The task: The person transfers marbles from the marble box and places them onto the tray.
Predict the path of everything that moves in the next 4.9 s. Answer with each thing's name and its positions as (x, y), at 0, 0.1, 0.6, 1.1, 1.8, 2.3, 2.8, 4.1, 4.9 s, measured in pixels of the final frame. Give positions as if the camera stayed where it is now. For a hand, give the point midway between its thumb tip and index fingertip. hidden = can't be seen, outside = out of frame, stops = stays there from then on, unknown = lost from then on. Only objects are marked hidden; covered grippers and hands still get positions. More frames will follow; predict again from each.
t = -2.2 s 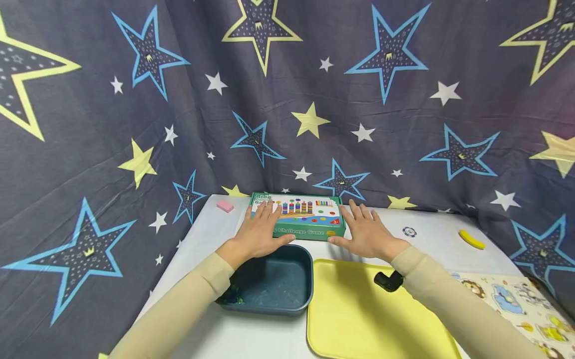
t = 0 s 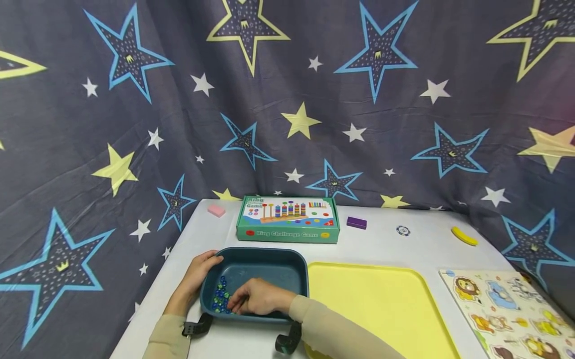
green glass marble: hidden hidden hidden (241, 311) (289, 267) (320, 260) (314, 271) hidden (430, 335)
right hand: (241, 313) (242, 315) (246, 316) (250, 313) (291, 270) (324, 260) (322, 273) (297, 263) (252, 298)

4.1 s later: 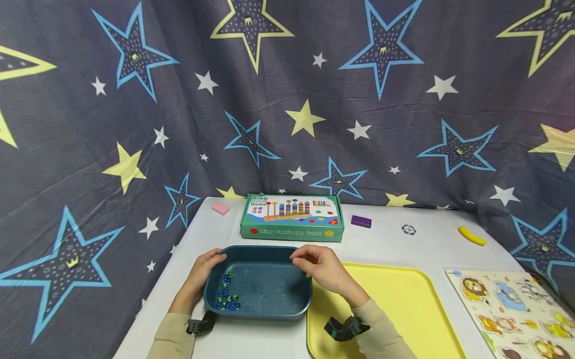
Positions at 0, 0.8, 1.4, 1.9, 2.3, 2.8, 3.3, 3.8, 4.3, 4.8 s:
green glass marble: hidden hidden hidden hidden (230, 309) (239, 292) (293, 265) (327, 252) (325, 269) (322, 272)
right hand: (301, 261) (255, 295) (242, 308) (241, 314) (239, 312) (248, 292) (298, 266) (333, 255) (333, 269) (331, 273)

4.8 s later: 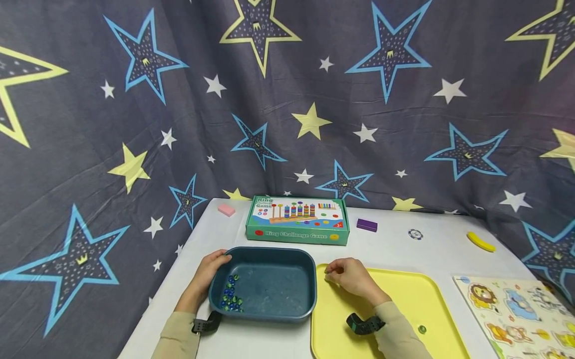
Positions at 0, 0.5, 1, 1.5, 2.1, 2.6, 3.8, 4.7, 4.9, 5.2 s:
green glass marble: (327, 274) (328, 274) (354, 290) (409, 324) (409, 324) (409, 324) (409, 324) (409, 324) (409, 324) hidden
green glass marble: hidden hidden hidden hidden hidden hidden (237, 311) (278, 280) (290, 274) (309, 260)
right hand: (335, 276) (337, 272) (323, 259) (282, 278) (256, 300) (247, 308) (247, 316) (286, 283) (298, 276) (317, 264)

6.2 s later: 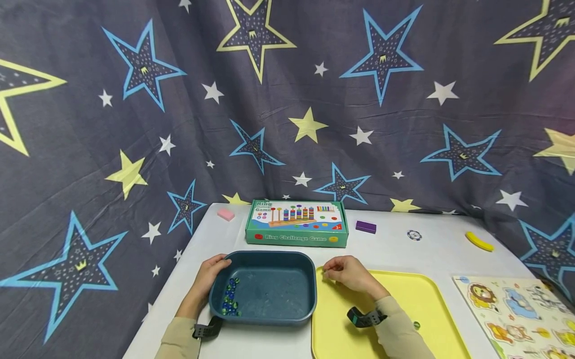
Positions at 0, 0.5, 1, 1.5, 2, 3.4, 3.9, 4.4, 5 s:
green glass marble: (324, 272) (321, 279) (322, 280) (446, 331) stops
green glass marble: hidden hidden hidden hidden hidden hidden hidden (242, 314) (247, 297)
right hand: (333, 274) (330, 281) (331, 280) (330, 261) (300, 269) (248, 314) (248, 319) (251, 319) (255, 300)

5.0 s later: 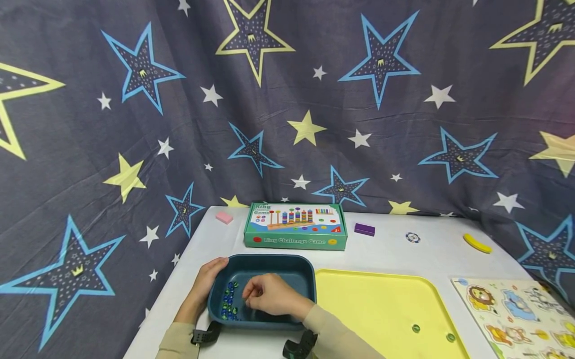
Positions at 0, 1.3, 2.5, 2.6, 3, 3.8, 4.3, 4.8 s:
green glass marble: (246, 300) (330, 261) (325, 280) (325, 280) (388, 321) stops
right hand: (255, 303) (338, 264) (333, 284) (333, 283) (336, 275) (285, 279) (248, 301) (241, 309)

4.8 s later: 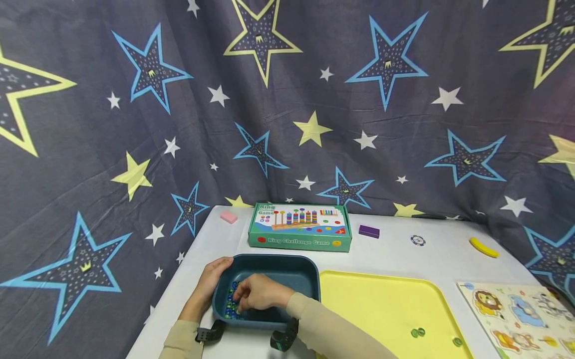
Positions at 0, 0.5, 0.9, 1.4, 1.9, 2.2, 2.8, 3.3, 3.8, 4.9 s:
green glass marble: hidden hidden (231, 316) (240, 305) (275, 286) (309, 269) (339, 276) (336, 284) (336, 284) (350, 291)
right hand: (245, 308) (243, 321) (242, 322) (249, 308) (282, 287) (314, 274) (346, 279) (344, 288) (343, 288) (299, 281)

